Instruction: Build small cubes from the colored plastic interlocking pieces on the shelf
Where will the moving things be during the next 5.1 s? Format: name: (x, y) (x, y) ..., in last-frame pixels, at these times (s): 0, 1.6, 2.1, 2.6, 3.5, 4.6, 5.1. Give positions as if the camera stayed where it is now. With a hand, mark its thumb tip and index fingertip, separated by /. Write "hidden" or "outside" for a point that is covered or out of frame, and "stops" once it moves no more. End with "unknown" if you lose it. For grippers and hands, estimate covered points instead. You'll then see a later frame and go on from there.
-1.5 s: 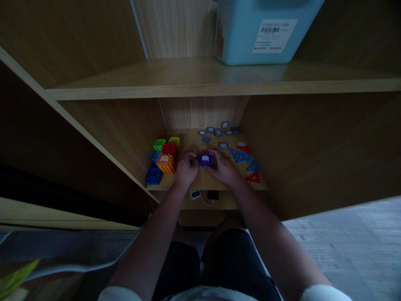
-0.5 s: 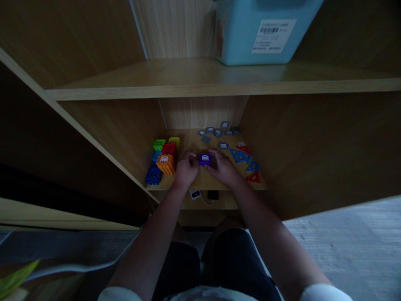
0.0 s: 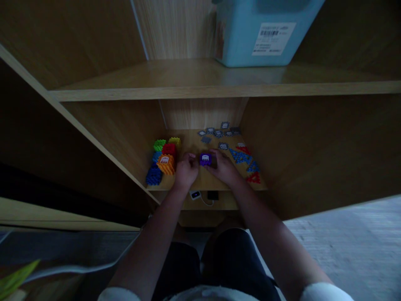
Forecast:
purple interlocking tile stack: (206, 159) (187, 144) stops
gray square frame tile: (224, 146) (224, 146) (224, 146) (224, 146) (223, 146) (211, 155) (210, 160)
small white window insert: (224, 145) (224, 145) (224, 145) (224, 145) (223, 145) (211, 152) (216, 148)
right hand: (206, 166)/(208, 151) (199, 148)/(199, 145) (196, 153)/(195, 151) (199, 147)/(200, 144) (208, 157)/(212, 150) (210, 156)/(213, 153) (218, 149)/(217, 147)

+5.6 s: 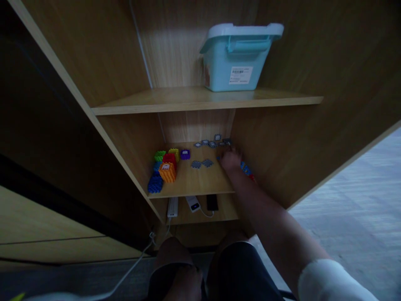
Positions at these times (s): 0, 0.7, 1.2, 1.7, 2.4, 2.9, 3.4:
small white window insert: (212, 152) (212, 147) (216, 145) (221, 145) (215, 147) (212, 162) (209, 177)
right hand: (223, 153)/(226, 149) (215, 158)/(210, 150) (215, 157)/(216, 148) (219, 156)/(220, 148) (219, 159)/(213, 150) (215, 169)/(212, 167) (210, 176)/(208, 176)

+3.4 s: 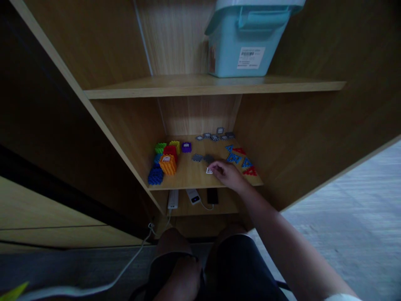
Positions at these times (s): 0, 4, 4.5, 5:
right hand: (212, 169)/(209, 169) (213, 181)/(213, 180) stops

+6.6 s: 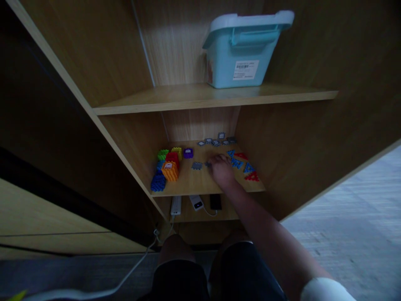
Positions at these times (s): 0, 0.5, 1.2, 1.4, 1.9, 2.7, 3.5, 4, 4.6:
gray square frame tile: (209, 165) (207, 164) (204, 162) (205, 163) (203, 159) (199, 164) stops
right hand: (211, 165)/(208, 164) (211, 167)/(208, 165) (209, 167)/(209, 165) (209, 167)/(209, 166) (208, 165)/(208, 162) (202, 169)/(200, 164) stops

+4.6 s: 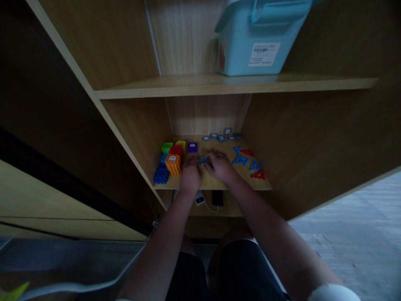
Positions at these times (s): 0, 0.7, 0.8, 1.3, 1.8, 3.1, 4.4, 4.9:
right hand: (206, 164)/(206, 159) (213, 160)/(209, 156) (213, 161)/(209, 156) (213, 162)/(208, 157) (213, 163)/(207, 159) (213, 163)/(208, 158) (230, 171)/(231, 169) (230, 171)/(230, 168)

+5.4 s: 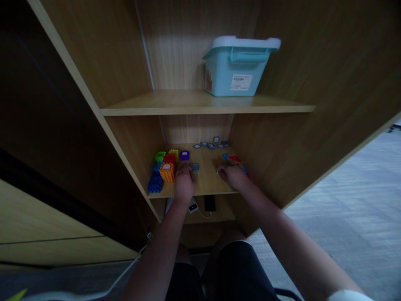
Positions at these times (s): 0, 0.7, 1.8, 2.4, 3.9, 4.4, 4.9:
gray tile with white window: (211, 146) (211, 146) hidden (204, 160) (192, 168) (195, 165) (195, 166)
right hand: (221, 172)/(219, 173) (219, 164)/(218, 165) unknown

